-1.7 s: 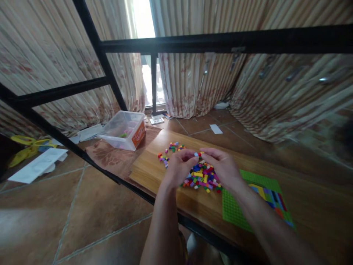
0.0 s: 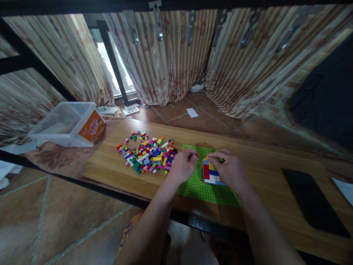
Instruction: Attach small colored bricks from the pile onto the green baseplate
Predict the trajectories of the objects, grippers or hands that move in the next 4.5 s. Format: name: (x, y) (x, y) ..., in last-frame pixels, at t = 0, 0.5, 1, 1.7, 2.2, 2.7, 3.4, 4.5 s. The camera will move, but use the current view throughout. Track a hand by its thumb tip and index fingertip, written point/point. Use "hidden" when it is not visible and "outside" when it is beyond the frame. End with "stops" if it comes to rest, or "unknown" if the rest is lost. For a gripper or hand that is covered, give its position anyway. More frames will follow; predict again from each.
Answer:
small pale blue brick: hidden hidden hidden (199, 154) (207, 150) hidden hidden hidden
left hand: (195, 157)/(199, 157) (195, 159)/(199, 157) (196, 159)/(199, 158) (199, 158)/(203, 153) (209, 154)/(211, 148) (194, 161)/(200, 158) (200, 171)/(208, 163) (202, 154)/(204, 152)

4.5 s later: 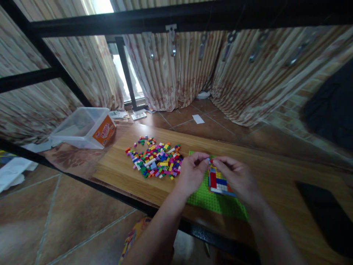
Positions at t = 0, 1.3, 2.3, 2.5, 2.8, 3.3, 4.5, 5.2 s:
small pale blue brick: hidden hidden hidden (205, 165) (213, 167) (215, 166) (213, 167) hidden
left hand: (210, 161)/(211, 159) (206, 175)/(214, 168) (204, 172)/(210, 166) (205, 166)/(208, 158) (214, 167)/(216, 159) (218, 165)/(216, 159) (209, 172)/(215, 175) (210, 176)/(215, 176)
right hand: (213, 160)/(211, 164) (217, 166)/(214, 168) (218, 167)/(216, 163) (228, 161)/(226, 157) (216, 170)/(211, 164) (213, 170)/(211, 167) (216, 168)/(216, 171) (214, 168)/(212, 167)

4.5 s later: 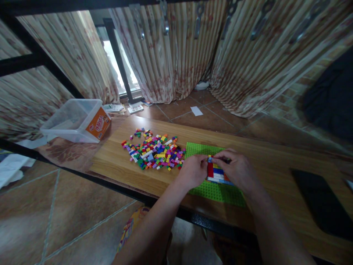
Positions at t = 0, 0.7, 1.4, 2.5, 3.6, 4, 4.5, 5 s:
light blue square brick: hidden hidden hidden hidden (212, 156) (206, 158) (211, 160) (200, 162)
light blue brick: hidden hidden hidden hidden (208, 158) (207, 159) (207, 159) (197, 160)
left hand: (206, 162)/(212, 165) (206, 166)/(212, 165) (209, 155)/(213, 162) (150, 162)/(150, 158) (208, 163)/(210, 153) (206, 161)/(209, 146) (206, 164)/(212, 146) (196, 165)/(201, 154)
right hand: (213, 158)/(213, 161) (211, 158)/(209, 157) (215, 160)/(213, 156) (222, 156)/(220, 157) (211, 162)/(207, 155) (211, 159)/(207, 157) (212, 154)/(209, 156) (228, 151)/(225, 149)

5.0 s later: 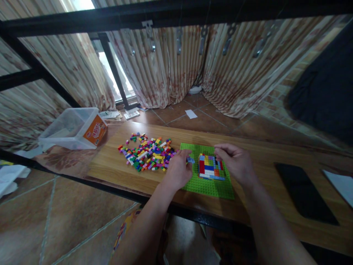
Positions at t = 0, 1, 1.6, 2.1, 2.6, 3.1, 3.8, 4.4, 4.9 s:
light blue square brick: (192, 161) (192, 163) (193, 164) (194, 159) (200, 157) (198, 155) (197, 153) (187, 155) (179, 160)
light blue brick: (189, 160) hidden hidden (190, 158) (196, 157) hidden hidden (183, 155) (159, 147)
left hand: (188, 164)/(192, 154) (188, 166)/(193, 156) (189, 166)/(194, 156) (190, 163)/(195, 152) (197, 161)/(200, 149) (199, 159)/(197, 148) (194, 159)/(195, 144) (189, 158)/(190, 156) (162, 151)/(164, 148)
right hand: (215, 149)/(213, 148) (205, 155)/(204, 155) (205, 155)/(203, 155) (214, 147)/(212, 147) (200, 161)/(199, 157) (201, 158)/(199, 155) (196, 159)/(195, 151) (187, 156)/(185, 155) (175, 163)/(176, 162)

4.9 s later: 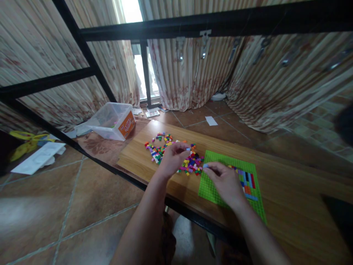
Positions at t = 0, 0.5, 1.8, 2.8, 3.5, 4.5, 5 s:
light blue square brick: (206, 166) (194, 177) stops
light blue brick: (189, 149) hidden hidden hidden (181, 159) stops
left hand: (192, 154)/(193, 151) (181, 167)/(185, 165) (183, 158)/(186, 159) (201, 160)/(205, 158) (224, 174)/(228, 165) (213, 164)/(216, 160) (183, 158)/(183, 157)
right hand: (204, 168)/(203, 168) (196, 177)/(192, 175) (195, 164)/(191, 164) (245, 167)/(242, 171) (241, 168)/(236, 169) (240, 168)/(235, 169) (247, 166)/(242, 167)

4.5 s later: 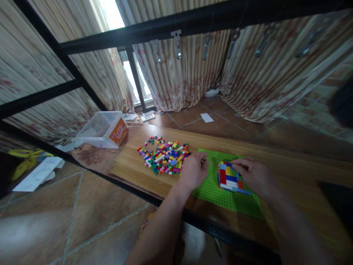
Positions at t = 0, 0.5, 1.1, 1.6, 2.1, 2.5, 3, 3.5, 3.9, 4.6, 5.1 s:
left hand: (205, 163)/(209, 158) (176, 160)/(176, 160) (227, 167)/(228, 171) (218, 158)/(221, 159) (223, 162)/(226, 159) (225, 163)/(229, 163) (225, 163)/(229, 163) (220, 157)/(226, 158) (228, 163)/(230, 162) (191, 158)/(194, 153) (174, 161)/(178, 161)
right hand: (233, 165)/(229, 166) (239, 162)/(235, 163) (230, 165)/(223, 164) (238, 167)/(234, 167) (233, 167)/(232, 167) (232, 167)/(230, 161) (232, 167)/(229, 165) (239, 159)/(234, 162) (232, 163)/(228, 165) (236, 163)/(236, 167) (243, 159)/(242, 162)

